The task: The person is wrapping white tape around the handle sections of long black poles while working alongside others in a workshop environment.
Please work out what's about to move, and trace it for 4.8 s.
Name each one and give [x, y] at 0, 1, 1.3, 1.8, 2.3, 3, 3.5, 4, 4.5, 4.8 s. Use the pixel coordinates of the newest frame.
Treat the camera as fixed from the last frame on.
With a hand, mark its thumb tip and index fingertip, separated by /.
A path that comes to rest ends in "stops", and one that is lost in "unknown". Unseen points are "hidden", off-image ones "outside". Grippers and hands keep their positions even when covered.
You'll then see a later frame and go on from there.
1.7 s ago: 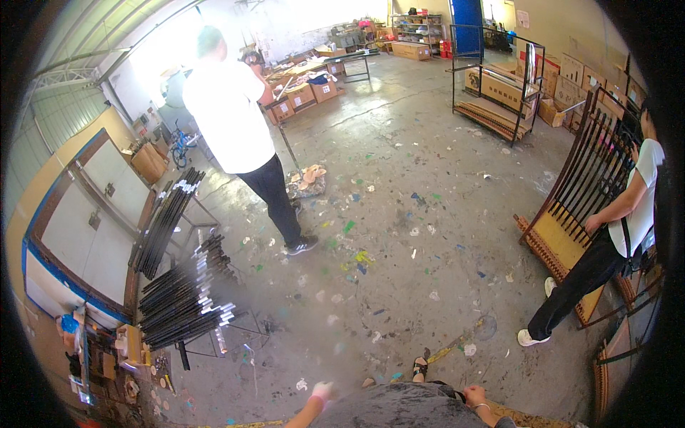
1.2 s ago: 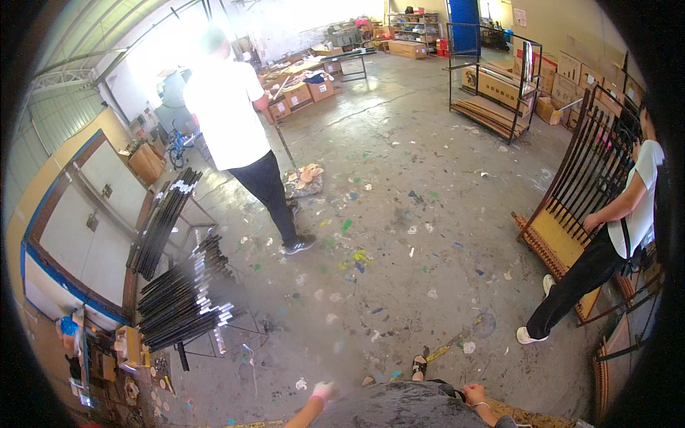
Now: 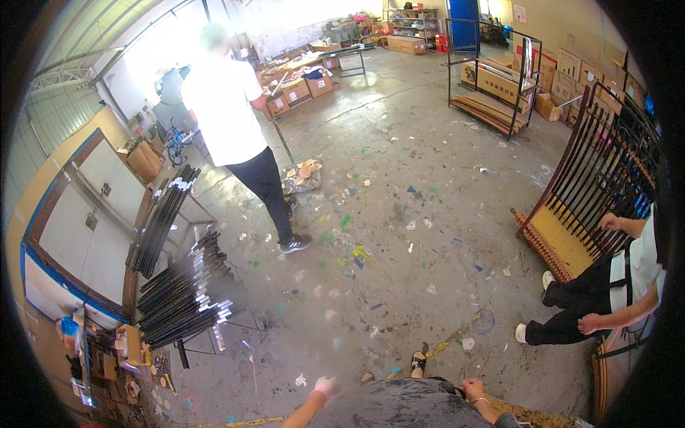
long black pole: hidden hidden hidden [264, 114] [264, 114] [264, 114] [367, 147] [388, 144] [418, 161] [391, 167]
white tape strip: hidden hidden hidden hidden [257, 139] [257, 139] [269, 198] [371, 211] [403, 238] [395, 245]
left hand: [336, 377]/[337, 379] [338, 377]/[338, 378] [337, 379]/[337, 380] [337, 379]/[336, 379] [340, 360]/[338, 355] [329, 275]/[321, 255] [255, 215]/[246, 213] [364, 244]/[371, 251] [398, 274]/[400, 268] [410, 289]/[409, 285]
right hand: [463, 383]/[462, 386] [462, 384]/[461, 387] [462, 384]/[461, 387] [466, 383]/[465, 385] [469, 375]/[468, 378] [473, 371]/[471, 372] [472, 373]/[471, 376] [437, 294]/[439, 286] [414, 264]/[415, 264] [429, 286]/[434, 277]

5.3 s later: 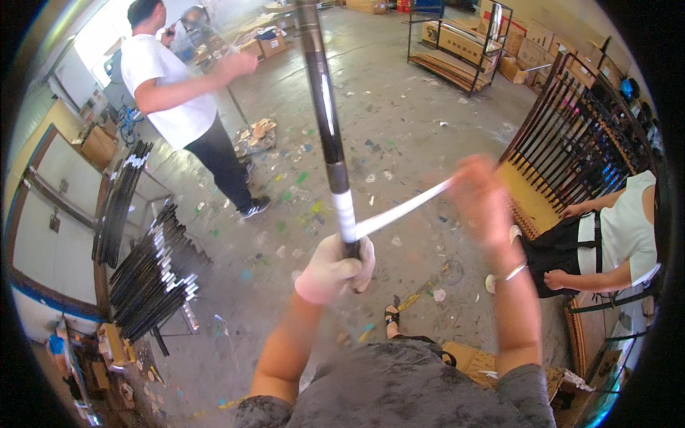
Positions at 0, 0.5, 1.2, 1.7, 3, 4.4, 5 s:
long black pole: [327, 123] [377, 119] [390, 115] [391, 117] [536, 237] hidden hidden
white tape strip: [394, 212] [466, 210] [489, 221] [494, 233] [537, 382] hidden hidden
left hand: [366, 261]/[362, 254] [377, 226]/[386, 224] [394, 205]/[398, 210] [391, 202]/[397, 208] [533, 219]/[536, 220] [304, 337]/[307, 337] [315, 333]/[313, 332]
right hand: [480, 192]/[485, 190] [566, 244]/[567, 248] [586, 276]/[586, 282] [587, 295]/[586, 301] [533, 413]/[535, 416] [447, 347]/[451, 350] [444, 308]/[445, 310]

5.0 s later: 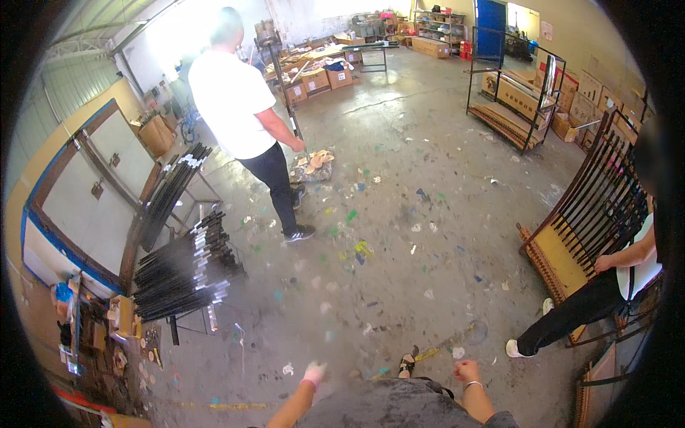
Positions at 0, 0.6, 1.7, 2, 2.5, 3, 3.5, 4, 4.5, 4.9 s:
long black pole: [287, 98] [287, 98] [369, 122] [389, 118] [447, 159] [455, 168] [439, 164] [456, 198] [428, 179] [428, 177]
white tape strip: hidden [281, 126] [281, 163] [333, 168] [410, 222] [418, 228] [413, 234] [502, 281] [500, 280] [505, 284]
left hand: [323, 366]/[321, 365] [320, 365]/[318, 365] [275, 180]/[265, 172] [331, 191]/[322, 189] [415, 260]/[419, 257] [419, 272]/[424, 261] [431, 281]/[431, 268] [408, 313]/[407, 308] [413, 279]/[420, 275] [417, 262]/[419, 263]
right hand: [453, 364]/[454, 365] [449, 391]/[449, 394] [457, 396]/[455, 398] [458, 351]/[460, 352] [432, 259]/[434, 250] [440, 267]/[441, 265] [445, 289]/[457, 276] [591, 279]/[590, 284] [588, 321]/[587, 327] [597, 336]/[596, 341]

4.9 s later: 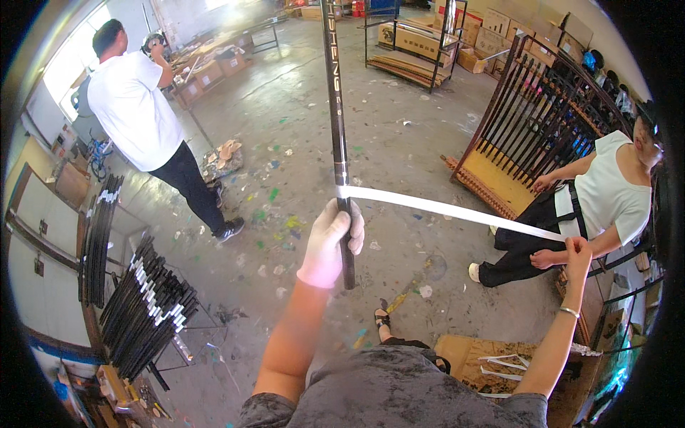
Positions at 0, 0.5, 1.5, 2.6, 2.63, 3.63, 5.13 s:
long black pole: [337, 123] [338, 122] [341, 123] [513, 217] [514, 217] hidden hidden
white tape strip: [454, 211] [460, 218] [463, 231] [526, 366] [527, 365] hidden hidden
long black pole: hidden hidden hidden hidden hidden [173, 94] [276, 78]
white tape strip: hidden hidden hidden hidden hidden [184, 118] [219, 143]
left hand: [349, 213]/[352, 213] [356, 206]/[363, 207] [348, 198]/[348, 202] [507, 206]/[511, 206] [508, 207]/[513, 207] [283, 330]/[285, 330] [212, 163]/[202, 159]
right hand: [570, 238]/[569, 243] [577, 253]/[577, 258] [570, 281]/[571, 286] [543, 397]/[550, 397] [543, 397]/[551, 396] [451, 337]/[456, 338] [438, 307]/[440, 305]

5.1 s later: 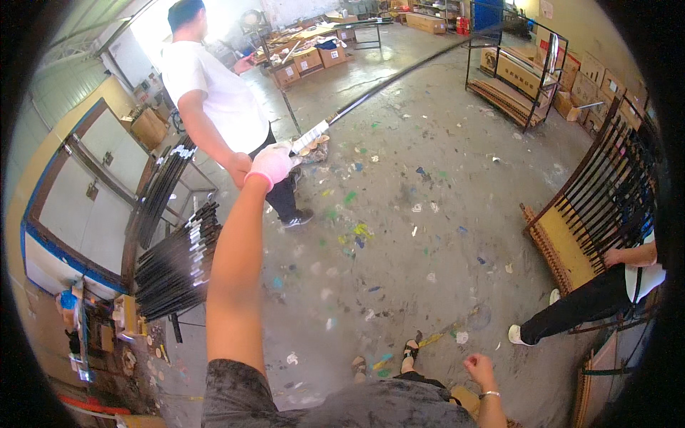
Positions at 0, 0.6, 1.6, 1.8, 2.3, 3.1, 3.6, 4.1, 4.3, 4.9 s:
long black pole: [380, 86] [413, 109] [424, 137] [425, 161] [433, 148] [432, 141] [429, 139] [426, 145] [402, 168] [525, 275]
white tape strip: [309, 137] [405, 185] [416, 233] [506, 251] [520, 260] [528, 268] [528, 269] [525, 283] [512, 319] outside
left hand: [298, 160]/[288, 153] [413, 240]/[409, 229] [431, 277]/[423, 266] [405, 316]/[403, 303] [423, 273]/[435, 263] [419, 244]/[427, 248] [426, 238]/[427, 239] [427, 228]/[429, 230] [409, 233]/[408, 237] [528, 261]/[528, 264]
right hand: [466, 364]/[469, 362] [424, 240]/[426, 232] [431, 275]/[440, 263] [615, 252]/[614, 250] [610, 313]/[608, 319] [615, 333]/[614, 338] [615, 341]/[613, 345] [603, 362]/[599, 367] [583, 376]/[582, 379] outside

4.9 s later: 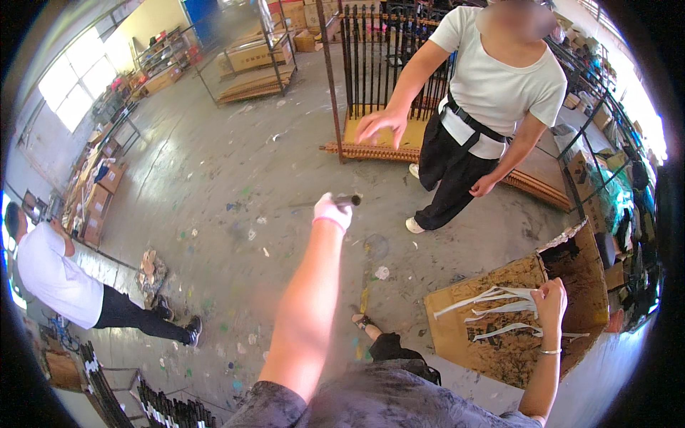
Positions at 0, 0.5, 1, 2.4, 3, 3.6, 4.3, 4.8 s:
long black pole: [340, 201] [396, 142] hidden hidden hidden hidden hidden hidden
long black pole: hidden hidden hidden [72, 270] [72, 270] [120, 217] [141, 191] [148, 209]
white tape strip: hidden hidden hidden hidden hidden [98, 306] [127, 266] [156, 304]
left hand: [328, 193]/[329, 195] [378, 153]/[387, 155] [331, 272]/[342, 276] [284, 390]/[288, 384] [256, 381]/[258, 377] [117, 348]/[95, 344] [141, 301]/[136, 301] [169, 342]/[203, 341]
right hand: [537, 295]/[545, 296] [546, 296]/[559, 285] [476, 260]/[483, 238] [419, 307]/[428, 306] [398, 302]/[402, 303] [413, 299]/[413, 298] [362, 286]/[364, 281] [191, 329]/[182, 320]

